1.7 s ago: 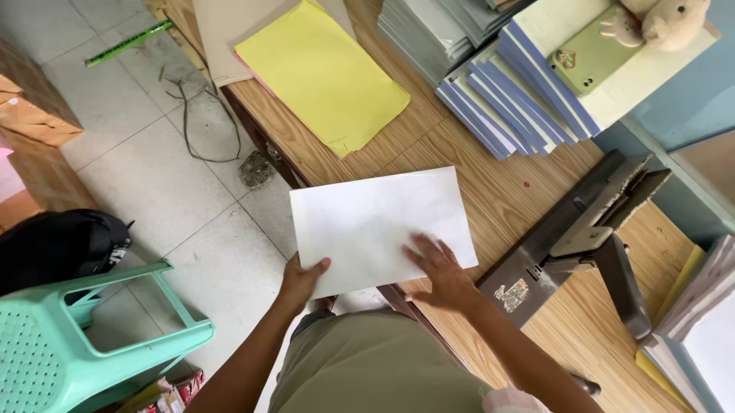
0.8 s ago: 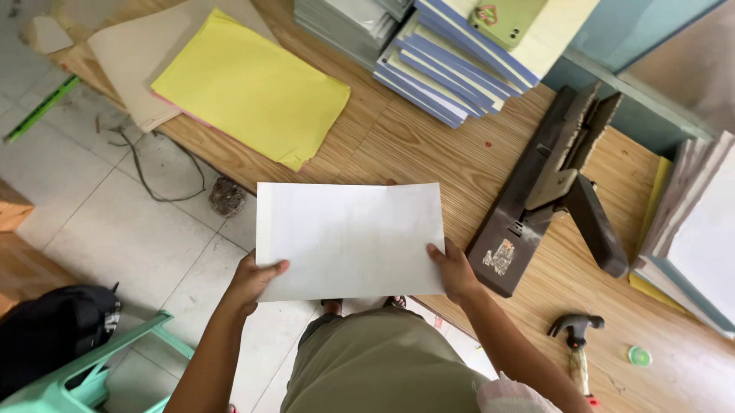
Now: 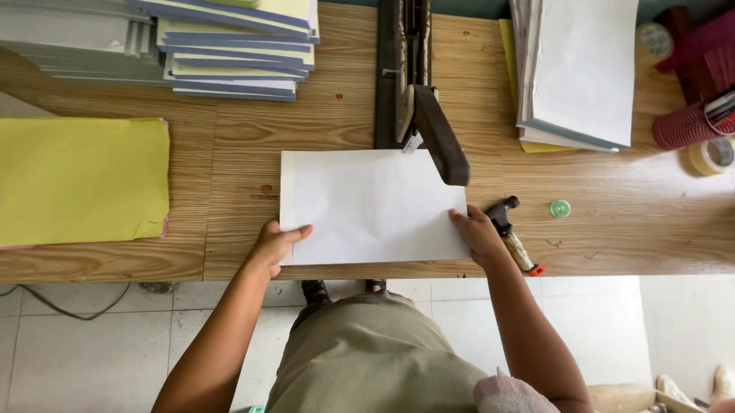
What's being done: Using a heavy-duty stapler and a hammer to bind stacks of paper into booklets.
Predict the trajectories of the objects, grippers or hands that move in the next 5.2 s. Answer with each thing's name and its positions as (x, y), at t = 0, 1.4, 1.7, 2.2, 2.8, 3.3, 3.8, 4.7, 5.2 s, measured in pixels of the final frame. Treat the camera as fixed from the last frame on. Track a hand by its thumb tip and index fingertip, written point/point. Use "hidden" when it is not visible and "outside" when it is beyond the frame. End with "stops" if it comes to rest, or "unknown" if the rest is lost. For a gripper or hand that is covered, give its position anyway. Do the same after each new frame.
heavy-duty stapler: (408, 98) (397, 108) (399, 108) (399, 106) (399, 108) (398, 116) (399, 113) (401, 106) (404, 105)
left hand: (313, 225)/(297, 226) (316, 230)/(308, 222) (313, 231)/(305, 224) (315, 229)/(305, 223) (319, 227)/(309, 220) (315, 223)/(304, 224) (315, 224)/(310, 221) (322, 224)/(311, 213) (319, 223)/(309, 209)
right hand: (449, 208)/(452, 208) (415, 184)/(427, 130) (420, 183)/(436, 132) (419, 184)/(436, 136) (420, 178)/(432, 140) (419, 163)/(427, 148) (414, 162)/(429, 122) (399, 178)/(419, 133) (457, 192)/(469, 189)

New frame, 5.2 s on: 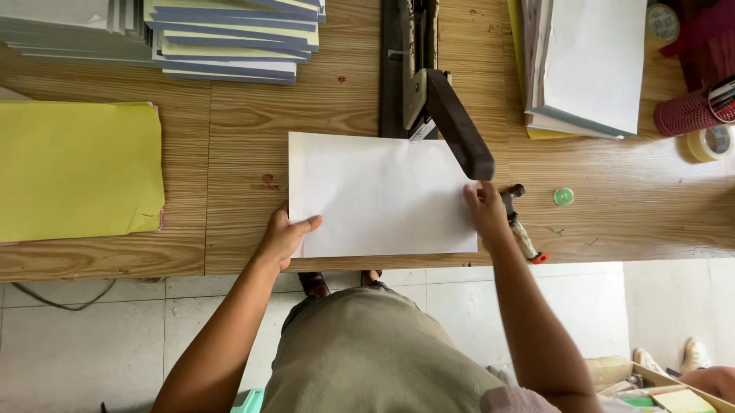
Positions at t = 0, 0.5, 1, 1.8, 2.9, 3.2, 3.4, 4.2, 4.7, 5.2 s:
paper stack with white front and tan back: (384, 196) (377, 199) (344, 196) (342, 198) (339, 198) (340, 196) (340, 196) (338, 196) (339, 197) (344, 195)
heavy-duty stapler: (412, 94) (412, 94) (412, 94) (412, 94) (414, 105) (412, 105) (410, 104) (412, 109) (413, 103) (415, 95)
left hand: (327, 219)/(315, 203) (304, 222)/(294, 207) (273, 220)/(263, 204) (258, 223)/(251, 207) (275, 219)/(259, 210) (278, 220)/(274, 202) (276, 220)/(271, 202) (277, 219)/(270, 207) (278, 220)/(274, 208) (274, 219)/(260, 202)
right hand: (466, 185)/(477, 180) (466, 181)/(463, 189) (428, 172)/(428, 138) (421, 174)/(436, 145) (440, 146)/(448, 95) (439, 162)/(453, 112) (434, 160)/(450, 113) (436, 166)/(451, 116) (434, 170)/(452, 123) (442, 159)/(453, 119)

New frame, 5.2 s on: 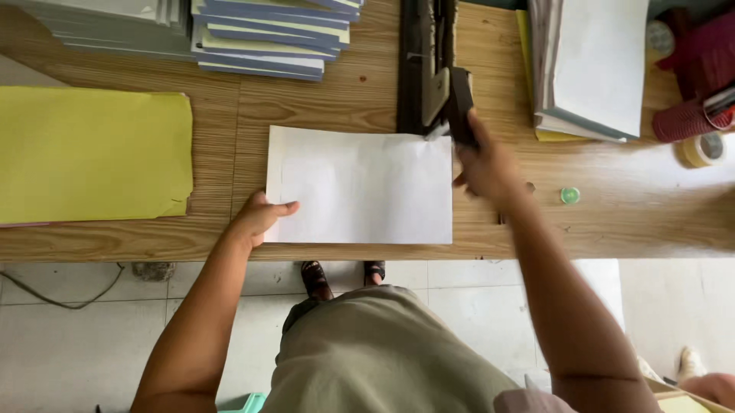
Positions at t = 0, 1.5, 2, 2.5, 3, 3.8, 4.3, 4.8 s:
paper stack with white front and tan back: (359, 187) (447, 195) (449, 193) (444, 191) (437, 189) stops
left hand: (293, 208)/(278, 193) (394, 210)/(380, 197) (386, 211)/(369, 200) (388, 207)/(376, 196) stops
right hand: (459, 148)/(470, 111) (526, 221)/(536, 216) (532, 219)/(540, 199) (496, 106)/(495, 73) (460, 170)/(467, 115) (458, 152)/(465, 119) (457, 154)/(465, 120) (455, 156)/(460, 112)

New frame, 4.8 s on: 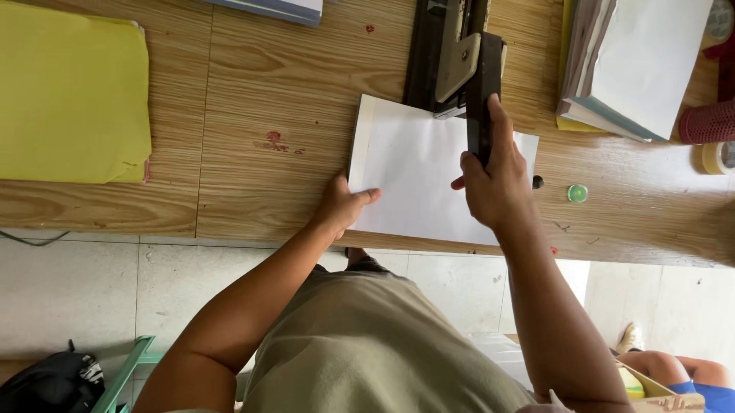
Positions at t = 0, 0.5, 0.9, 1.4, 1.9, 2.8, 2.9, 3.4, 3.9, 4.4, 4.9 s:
paper stack with white front and tan back: (440, 176) (436, 173) (450, 180) (444, 181) (482, 191) (490, 188) (486, 192) (476, 186) stops
left hand: (384, 190)/(370, 174) (378, 189)/(363, 175) (385, 193)/(368, 177) (372, 182)/(360, 173) (396, 190)/(386, 186) (415, 197)/(409, 204) (415, 198)/(407, 202) stops
right hand: (475, 158)/(491, 103) (449, 163)/(474, 113) (568, 131)/(565, 111) (516, 218)/(516, 223) (560, 231)/(561, 235) (618, 151)/(638, 87) (518, 123)/(529, 64) (484, 160)/(504, 104) (486, 157)/(505, 100) (486, 156)/(503, 98) (489, 154)/(500, 92)

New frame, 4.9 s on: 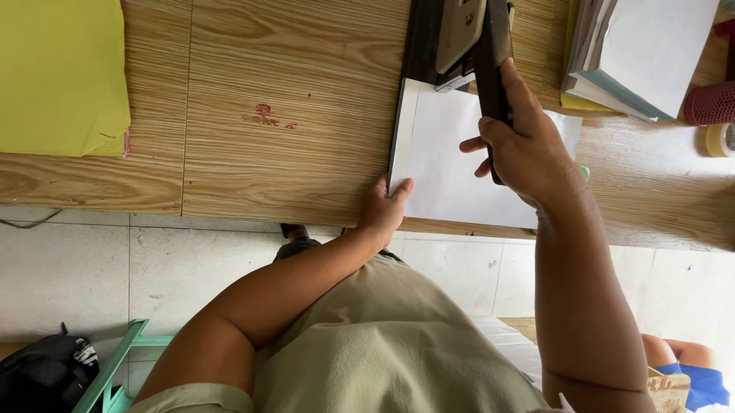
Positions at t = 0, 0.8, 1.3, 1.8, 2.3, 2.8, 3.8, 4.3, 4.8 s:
paper stack with white front and tan back: (478, 159) (482, 157) (487, 163) (488, 162) (485, 163) (413, 205) (265, 126) (269, 120) (295, 114)
heavy-duty stapler: (457, 38) (457, 37) (456, 35) (461, 25) (461, 25) (461, 25) (441, 35) (455, 35) (503, 74)
left hand: (409, 178)/(408, 176) (409, 176)/(408, 176) (412, 176)/(404, 185) (421, 175)/(403, 177) (425, 176)/(410, 173) (311, 183)/(301, 164) (229, 186)/(217, 148) (278, 204)/(268, 155) (312, 200)/(297, 149)
right hand: (491, 123)/(504, 55) (481, 132)/(501, 66) (479, 137)/(500, 77) (576, 152)/(600, 148) (568, 161)/(564, 164) (507, 201)/(510, 200) (397, 126)/(398, 103) (411, 119)/(407, 97) (347, 179)/(349, 141)

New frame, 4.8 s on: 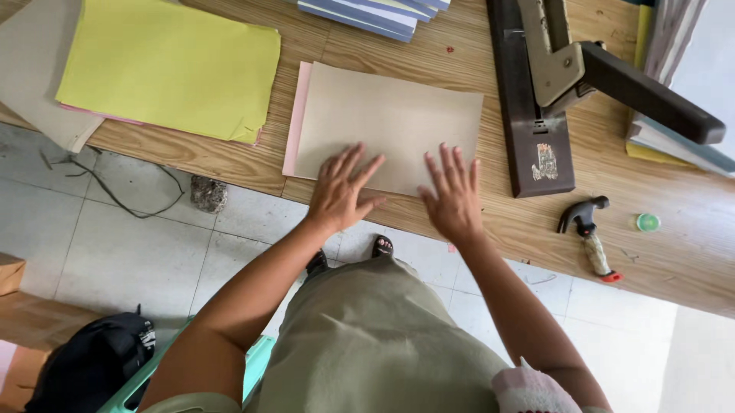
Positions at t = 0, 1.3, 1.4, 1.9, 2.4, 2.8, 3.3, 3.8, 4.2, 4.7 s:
small claw hammer: (589, 233) (593, 229) (594, 231) (554, 220) (489, 209) (486, 209) (474, 218) (463, 203) (464, 206) (473, 212)
left hand: (386, 198)/(382, 155) (441, 192)/(451, 160) (434, 169)/(448, 142) (425, 175)/(443, 152) (426, 177)/(441, 154) (453, 175)/(472, 163) stops
right hand: (418, 187)/(425, 153) (552, 228)/(600, 222) (563, 237)/(603, 233) (545, 232)/(569, 217) (479, 223)/(487, 200) (476, 222)/(490, 197) (467, 232)/(484, 206) (458, 224)/(464, 199) (461, 226)/(463, 201) (464, 232)/(471, 210)

